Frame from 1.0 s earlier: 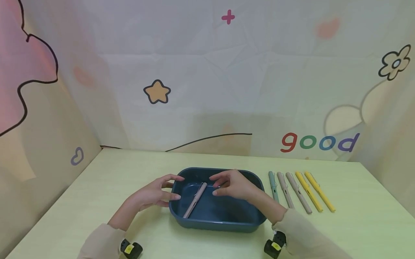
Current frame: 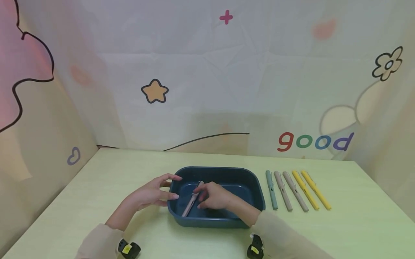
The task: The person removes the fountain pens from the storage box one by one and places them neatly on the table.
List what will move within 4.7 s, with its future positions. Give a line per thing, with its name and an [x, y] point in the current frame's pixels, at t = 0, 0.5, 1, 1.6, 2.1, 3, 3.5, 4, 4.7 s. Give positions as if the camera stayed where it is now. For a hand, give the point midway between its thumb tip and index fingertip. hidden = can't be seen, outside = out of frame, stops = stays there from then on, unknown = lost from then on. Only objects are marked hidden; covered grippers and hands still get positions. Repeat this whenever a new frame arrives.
pale pink fountain pen: [193, 199] [193, 199] [198, 204] [200, 202] [193, 199] [211, 199] [216, 197] [222, 195] [228, 192]
right hand: [199, 195] [198, 195] [202, 197] [207, 198] [200, 192] [209, 200] [216, 195] [221, 187] [227, 181]

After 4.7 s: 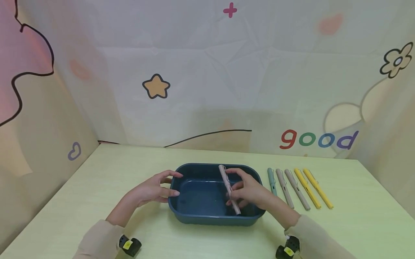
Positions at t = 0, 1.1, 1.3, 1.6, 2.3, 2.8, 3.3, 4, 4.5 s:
pale pink fountain pen: [230, 190] [238, 181] [242, 178] [254, 172] [288, 169] [307, 170] [320, 173] [329, 179] hidden
right hand: [228, 179] [237, 171] [242, 168] [252, 164] [284, 161] [302, 162] [314, 166] [320, 172] unknown

